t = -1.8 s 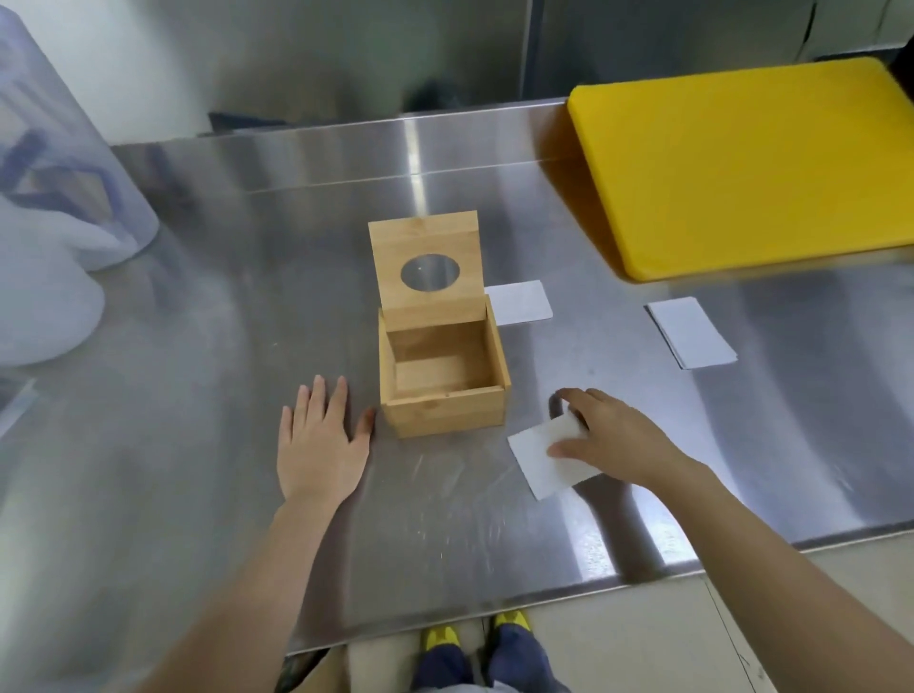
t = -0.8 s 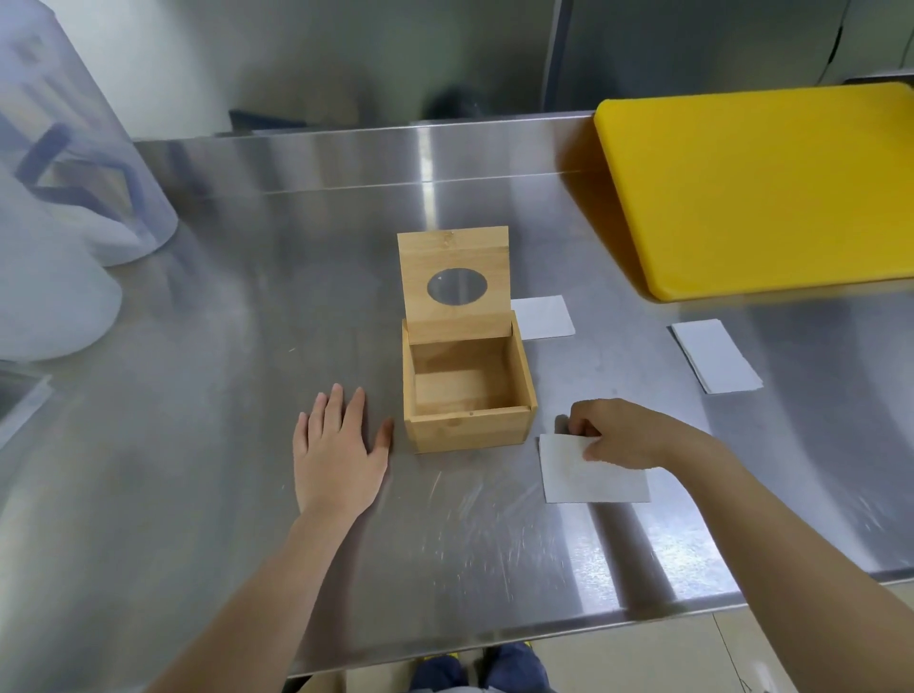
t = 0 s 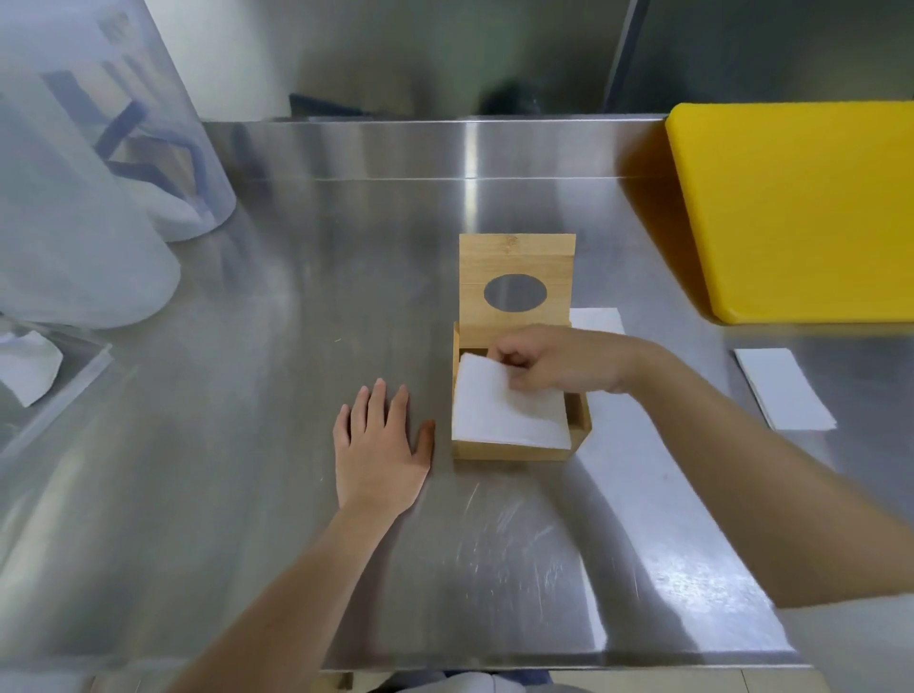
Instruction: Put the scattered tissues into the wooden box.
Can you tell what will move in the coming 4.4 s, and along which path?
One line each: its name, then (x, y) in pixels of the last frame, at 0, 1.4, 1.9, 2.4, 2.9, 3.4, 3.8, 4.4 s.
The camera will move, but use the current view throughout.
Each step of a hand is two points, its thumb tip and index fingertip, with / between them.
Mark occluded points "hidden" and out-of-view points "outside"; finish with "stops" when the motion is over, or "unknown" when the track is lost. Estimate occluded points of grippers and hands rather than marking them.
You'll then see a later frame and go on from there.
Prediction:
white folded tissue: (784, 389) (784, 389) (773, 384) (739, 369) (566, 358) (493, 401) (489, 407) (506, 409)
right hand: (516, 380)/(505, 386) (705, 349)/(688, 348) (774, 392)/(822, 387) (734, 376)/(745, 349) (569, 357)/(549, 341) (508, 398)/(516, 393) (507, 390)/(500, 403) (551, 335)/(568, 350)

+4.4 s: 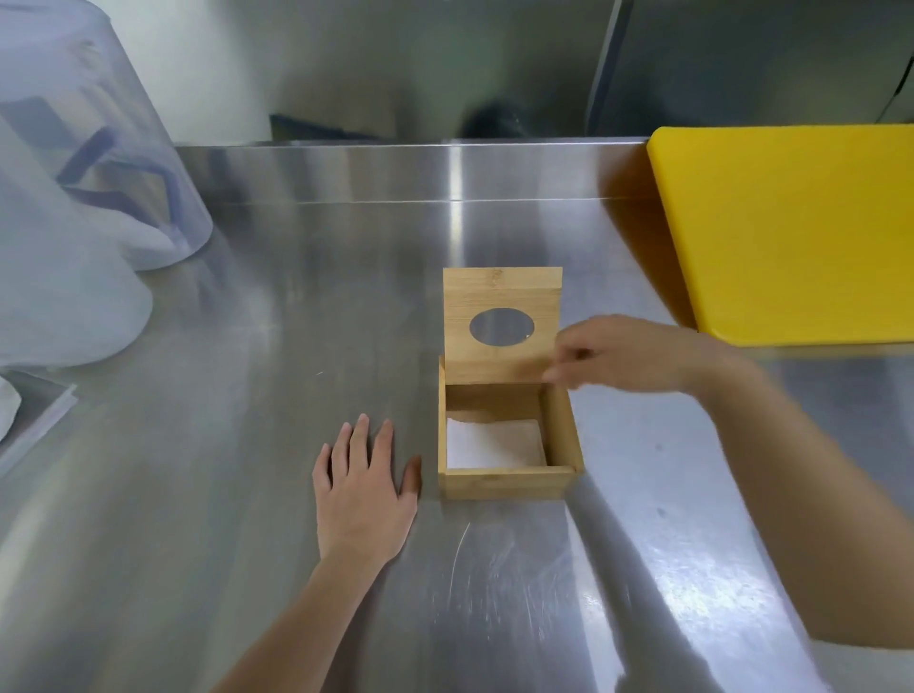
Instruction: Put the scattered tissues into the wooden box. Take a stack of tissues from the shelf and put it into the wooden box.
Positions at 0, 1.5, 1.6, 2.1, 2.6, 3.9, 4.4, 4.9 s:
white folded tissue: hidden (614, 310) (630, 293) (498, 442) (486, 445) hidden hidden hidden
left hand: (411, 458)/(385, 423) (412, 455)/(385, 419) (413, 457)/(386, 419) (412, 463)/(387, 424) (413, 457)/(386, 421) (396, 40)/(404, 50) outside outside
right hand: (540, 372)/(558, 387) (628, 302)/(624, 307) (639, 293)/(638, 293) (495, 411)/(494, 422) (501, 428)/(505, 440) (476, 107)/(463, 97) outside outside

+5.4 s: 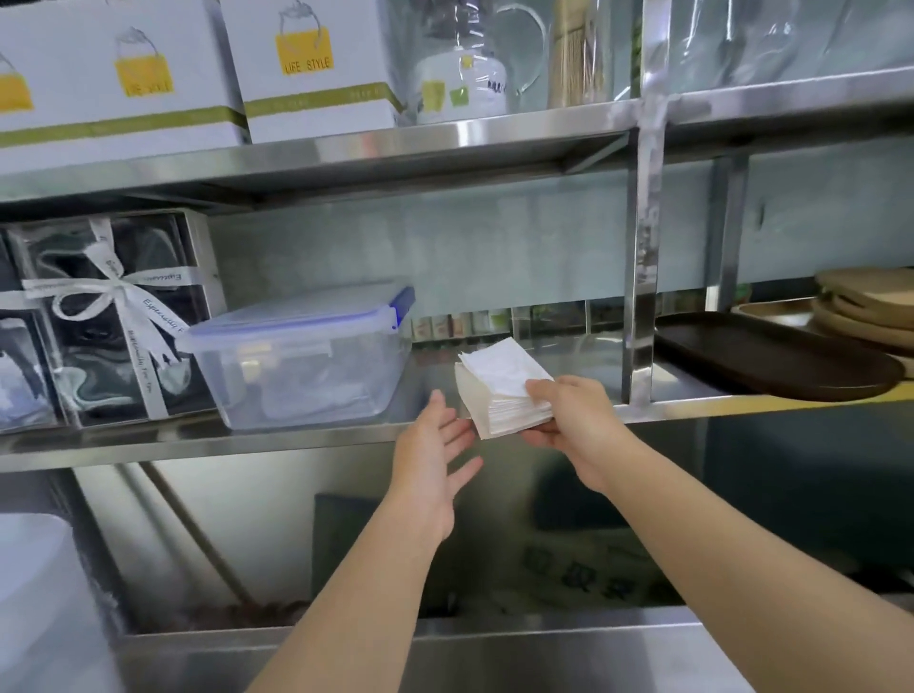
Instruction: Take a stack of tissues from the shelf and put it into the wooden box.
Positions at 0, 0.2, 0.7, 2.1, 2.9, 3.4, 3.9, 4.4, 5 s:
stack of white tissues: (504, 389) (499, 425) (539, 505) hidden hidden hidden hidden hidden hidden
left hand: (447, 393)/(468, 409) (420, 405)/(484, 445) (489, 482)/(494, 527) unknown
right hand: (527, 385)/(526, 385) (537, 418)/(529, 415) (588, 453)/(568, 465) unknown

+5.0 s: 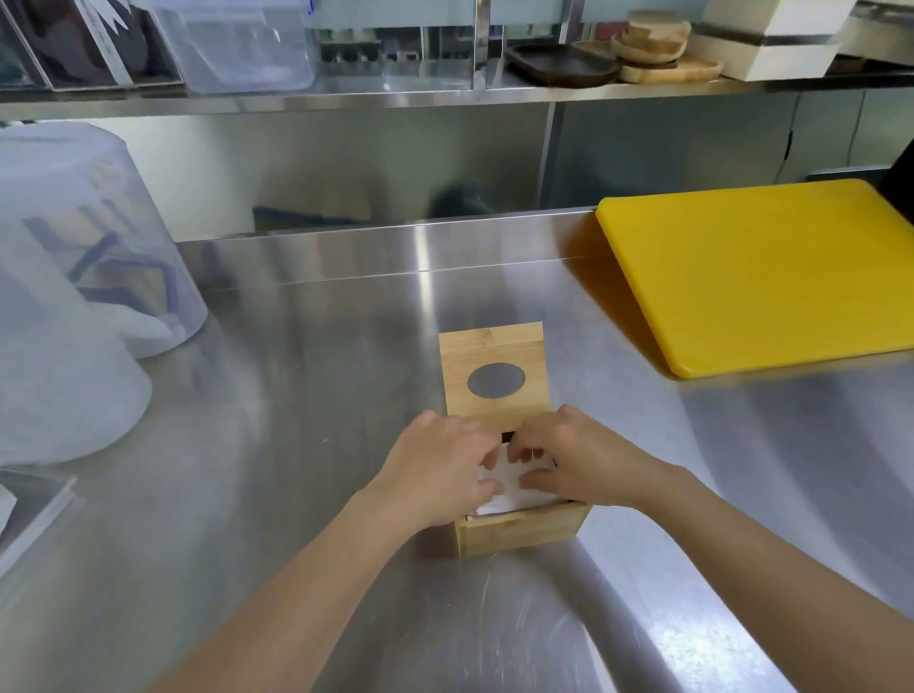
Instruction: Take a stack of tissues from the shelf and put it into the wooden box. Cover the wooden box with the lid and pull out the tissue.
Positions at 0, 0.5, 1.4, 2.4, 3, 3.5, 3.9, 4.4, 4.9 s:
wooden lid with oval hole: (496, 379) (496, 379) (497, 379) (510, 425) (513, 464) (517, 465) (510, 463) stops
left hand: (507, 468)/(493, 456) (501, 499)/(487, 495) (445, 398)/(433, 374) (471, 427)/(491, 434) (510, 457)/(446, 394) (545, 487)/(484, 409) (546, 486)/(486, 412) (542, 488)/(490, 413) (541, 485)/(497, 415)
right hand: (514, 467)/(503, 449) (531, 476)/(534, 470) (539, 404)/(539, 376) (558, 405)/(529, 424) (550, 464)/(523, 415) (544, 437)/(542, 413) (519, 448)/(505, 460) (506, 465)/(489, 443) (501, 444)/(490, 438)

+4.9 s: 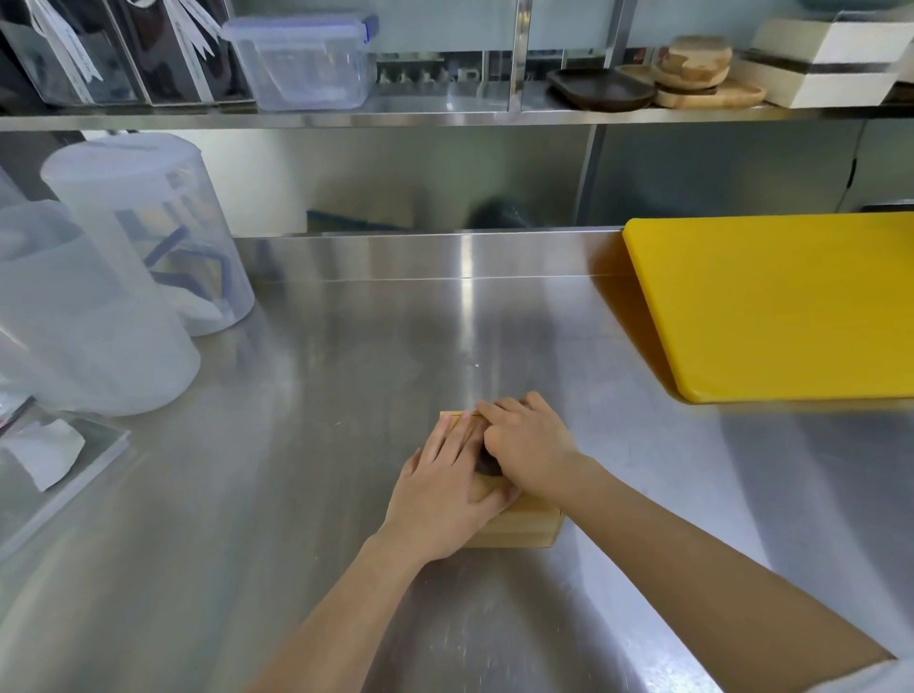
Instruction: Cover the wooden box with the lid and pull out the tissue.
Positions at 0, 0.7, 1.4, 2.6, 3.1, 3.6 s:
single white tissue: hidden hidden (498, 462) (491, 455) (488, 448) (491, 442)
left hand: (519, 480)/(488, 413) (523, 486)/(488, 412) (524, 490)/(498, 424) (490, 463)/(467, 468) (473, 429)/(461, 446) (462, 423)/(467, 426)
right hand: (490, 440)/(483, 435) (493, 445)/(484, 443) (500, 464)/(506, 462) (507, 462)/(518, 467) (498, 435)/(502, 446) (525, 432)/(521, 434)

